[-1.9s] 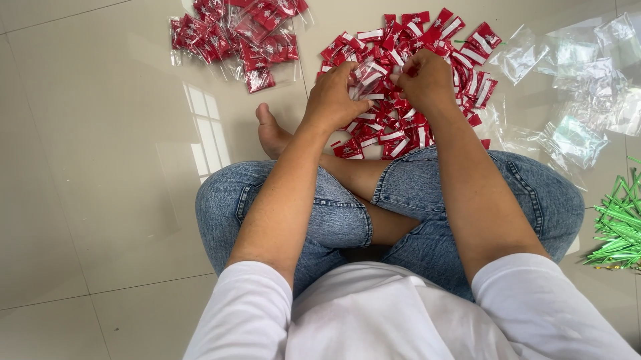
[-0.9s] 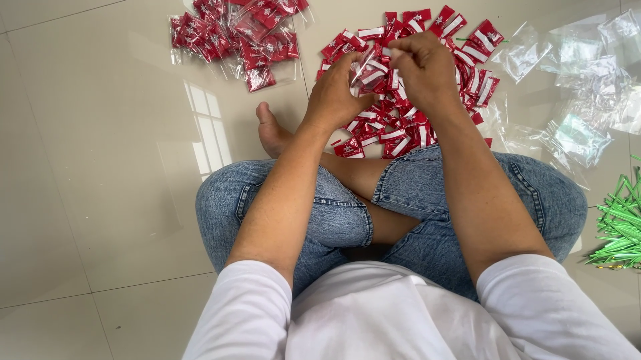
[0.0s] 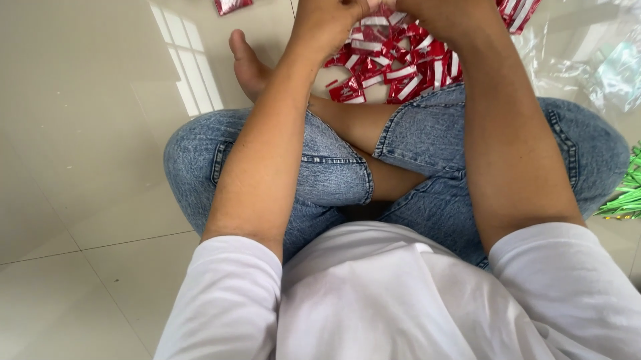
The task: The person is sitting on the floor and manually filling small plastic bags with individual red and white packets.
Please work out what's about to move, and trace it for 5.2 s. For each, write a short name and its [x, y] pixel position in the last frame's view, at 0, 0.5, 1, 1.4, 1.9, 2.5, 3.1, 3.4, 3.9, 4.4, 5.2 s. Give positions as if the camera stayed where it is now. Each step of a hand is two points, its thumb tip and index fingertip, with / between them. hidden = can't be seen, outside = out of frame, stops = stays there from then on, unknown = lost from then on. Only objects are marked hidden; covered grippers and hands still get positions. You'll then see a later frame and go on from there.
small clear plastic bag: [377, 14] [370, 13] [375, 25] [370, 58] [371, 134] [379, 216] [372, 180] [367, 198] [349, 186] [353, 197] [365, 200]
red and white packet: outside [385, 3] [381, 7] [375, 37] [381, 123] [378, 230] [363, 189] [365, 209] [343, 199] [347, 212] [359, 217]
left hand: [369, 7]/[361, 2] [364, 13]/[362, 14] [359, 10]/[364, 17] [356, 41]/[360, 35] [357, 129]/[359, 122] [371, 212]/[375, 205] [344, 188]/[335, 166] [343, 185]/[343, 179] [326, 191]/[327, 182] [321, 213]/[323, 202] [339, 214]/[341, 199]
right hand: [396, 19]/[399, 18] [402, 22]/[401, 11] [399, 11]/outside [405, 38]/[390, 24] [404, 126]/[394, 114] [391, 217]/[392, 200] [393, 199]/[386, 189] [377, 221]/[369, 209] [397, 94]/[394, 84] [405, 77]/[402, 59] [432, 188]/[432, 176]

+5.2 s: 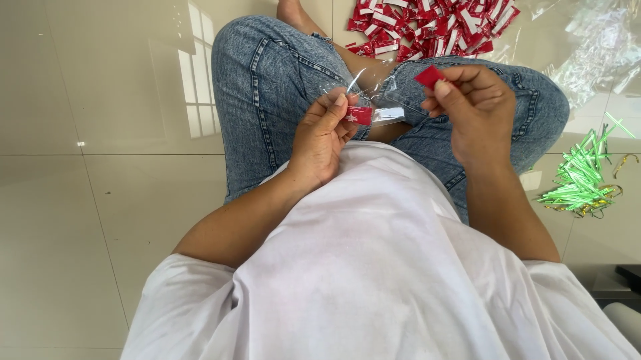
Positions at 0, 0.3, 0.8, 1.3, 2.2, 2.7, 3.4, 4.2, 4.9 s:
small clear plastic bag: [369, 97] [370, 97] [378, 105] [381, 113] [385, 114] [369, 97] [357, 81] [393, 76] [413, 77]
red and white packet: [358, 115] [356, 115] [365, 124] [370, 129] [369, 128] [353, 117] [347, 100] [373, 96] [382, 83]
red and white packet: [431, 78] [405, 94] [398, 106] [388, 113] [373, 111] [354, 98] [343, 79] [375, 73] [382, 60]
red and white packet: hidden hidden hidden hidden hidden hidden [423, 20] [410, 51] [405, 76]
left hand: [340, 102]/[344, 94] [341, 99]/[340, 93] [351, 106]/[351, 95] [362, 113]/[363, 100] [357, 113]/[365, 106] [335, 102]/[343, 93] [323, 86]/[331, 75] [355, 74]/[365, 63] [387, 66]/[392, 58]
right hand: [441, 84]/[443, 72] [419, 98]/[420, 87] [414, 97]/[412, 85] [401, 110]/[413, 100] [417, 95]/[411, 75] [377, 50]/[385, 53] [434, 30]/[436, 7] [434, 60]/[438, 31] [420, 66]/[427, 49]

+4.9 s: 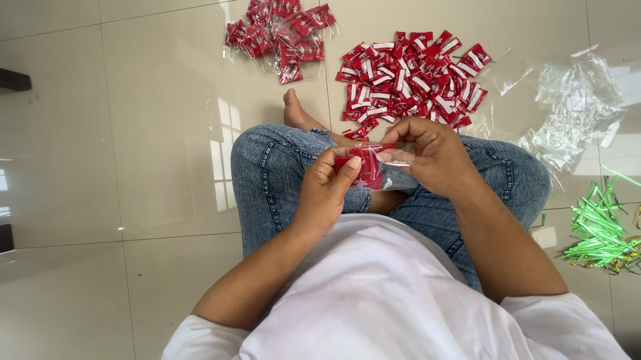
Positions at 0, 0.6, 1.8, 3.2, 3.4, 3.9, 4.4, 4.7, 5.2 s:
small clear plastic bag: [379, 167] [381, 170] [373, 190] hidden hidden hidden hidden hidden hidden
red and white packet: [354, 174] [357, 175] [364, 201] hidden hidden hidden hidden hidden hidden
red and white packet: [351, 157] [355, 156] [356, 182] hidden hidden hidden hidden hidden hidden
red and white packet: [372, 167] [376, 171] [366, 187] hidden hidden hidden hidden hidden hidden
pile of empty clear plastic bags: [571, 112] [571, 112] [571, 112] [585, 88] [582, 102] [594, 110] [597, 102] [570, 93] [546, 114]
left hand: [355, 163]/[359, 154] [363, 165]/[367, 154] [361, 197]/[358, 175] [348, 175]/[362, 169] [347, 175]/[362, 169] [356, 177]/[369, 173] [362, 171]/[374, 171] [364, 166]/[374, 168] [354, 172]/[368, 167]
right hand: [383, 159]/[385, 145] [385, 162]/[388, 160] [375, 173]/[378, 180] [545, 101]/[589, 78] [547, 106]/[620, 101] [560, 90]/[563, 104] outside [565, 65]/[583, 52] [575, 154]/[605, 159]

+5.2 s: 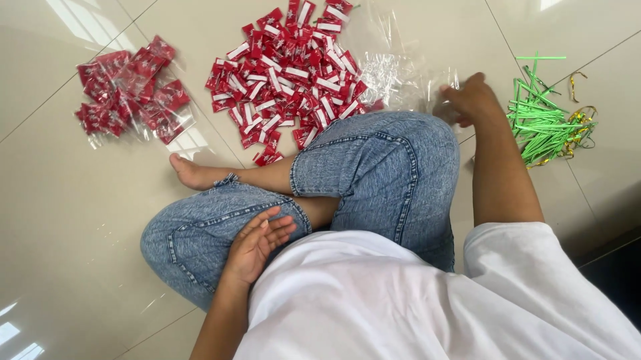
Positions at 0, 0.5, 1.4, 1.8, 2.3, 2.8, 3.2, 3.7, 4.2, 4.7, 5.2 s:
pile of empty clear plastic bags: [401, 75] [350, 80] stops
small clear plastic bag: hidden [417, 89] [270, 174] [243, 203] [243, 196] [253, 211] [252, 217] [245, 208] [246, 207] [222, 179] [220, 179]
left hand: [264, 224]/[277, 207] [267, 231]/[278, 215] [264, 218]/[251, 186] [224, 209]/[220, 203] [253, 208]/[214, 197] [249, 220]/[243, 203] [247, 215]/[247, 209] [261, 225]/[247, 206] [262, 214]/[230, 195] [240, 191]/[200, 173] [236, 186]/[194, 173]
right hand: [447, 91]/[474, 80] [407, 73]/[415, 81] [284, 159]/[274, 150] [258, 186]/[249, 180] [265, 189]/[271, 188] [262, 213]/[263, 213] [265, 226]/[253, 223] [278, 223]/[250, 200] [274, 228]/[241, 203] [308, 86]/[317, 83] [300, 99]/[300, 97]

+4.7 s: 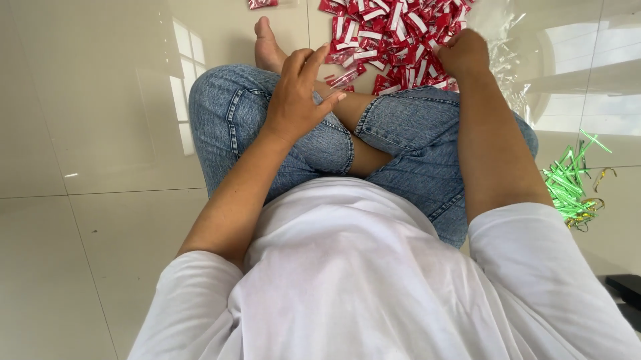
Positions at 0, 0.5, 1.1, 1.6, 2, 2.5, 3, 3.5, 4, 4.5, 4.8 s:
small clear plastic bag: [339, 68] [336, 67] [338, 72] [338, 83] [344, 88] [341, 89] [340, 101] [346, 102] [354, 92] [357, 91] [349, 76]
red and white packet: hidden hidden hidden [380, 89] [374, 93] [376, 82] [367, 89] [354, 98] [347, 99] [344, 97] [328, 84]
left hand: [339, 93]/[328, 45] [342, 85]/[322, 41] [346, 89]/[318, 44] [347, 93]/[335, 57] [342, 85]/[339, 87] [333, 79]/[329, 84] [334, 86]/[330, 89] [343, 94]/[340, 92] [346, 90]/[342, 71] [340, 89]/[348, 77] [324, 72]/[328, 62]
right hand: [441, 46]/[451, 49] [433, 51]/[438, 48] [370, 78]/[354, 72] [351, 88]/[370, 97] [347, 93]/[363, 98] [374, 89]/[375, 72] [375, 95]/[362, 80] [367, 99]/[370, 94] [360, 104]/[366, 97] [346, 105]/[356, 100] [389, 65]/[385, 48]

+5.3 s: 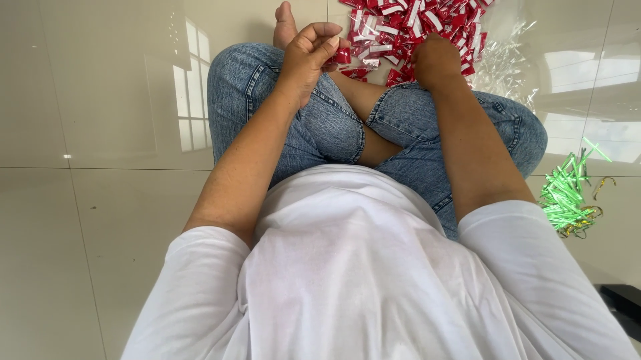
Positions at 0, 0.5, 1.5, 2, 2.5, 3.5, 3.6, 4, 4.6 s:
small clear plastic bag: [359, 48] [366, 43] [360, 42] [367, 55] [367, 58] [365, 4] outside [362, 4] [369, 10]
red and white packet: [340, 56] [342, 52] [343, 51] [348, 64] [350, 65] [341, 14] [340, 12] [341, 15] [345, 19]
red and white packet: hidden [396, 40] [383, 49] [363, 50] [352, 53] [351, 1] outside [348, 3] [354, 6]
left hand: [336, 41]/[339, 30] [336, 39]/[339, 28] [337, 41]/[340, 30] [349, 50]/[354, 40] [355, 52]/[357, 46] outside outside outside outside
right hand: [419, 65]/[417, 61] [404, 52]/[407, 35] [394, 57]/[392, 48] [373, 52]/[379, 49] [364, 57]/[369, 47] [451, 22]/[448, 7] outside outside outside

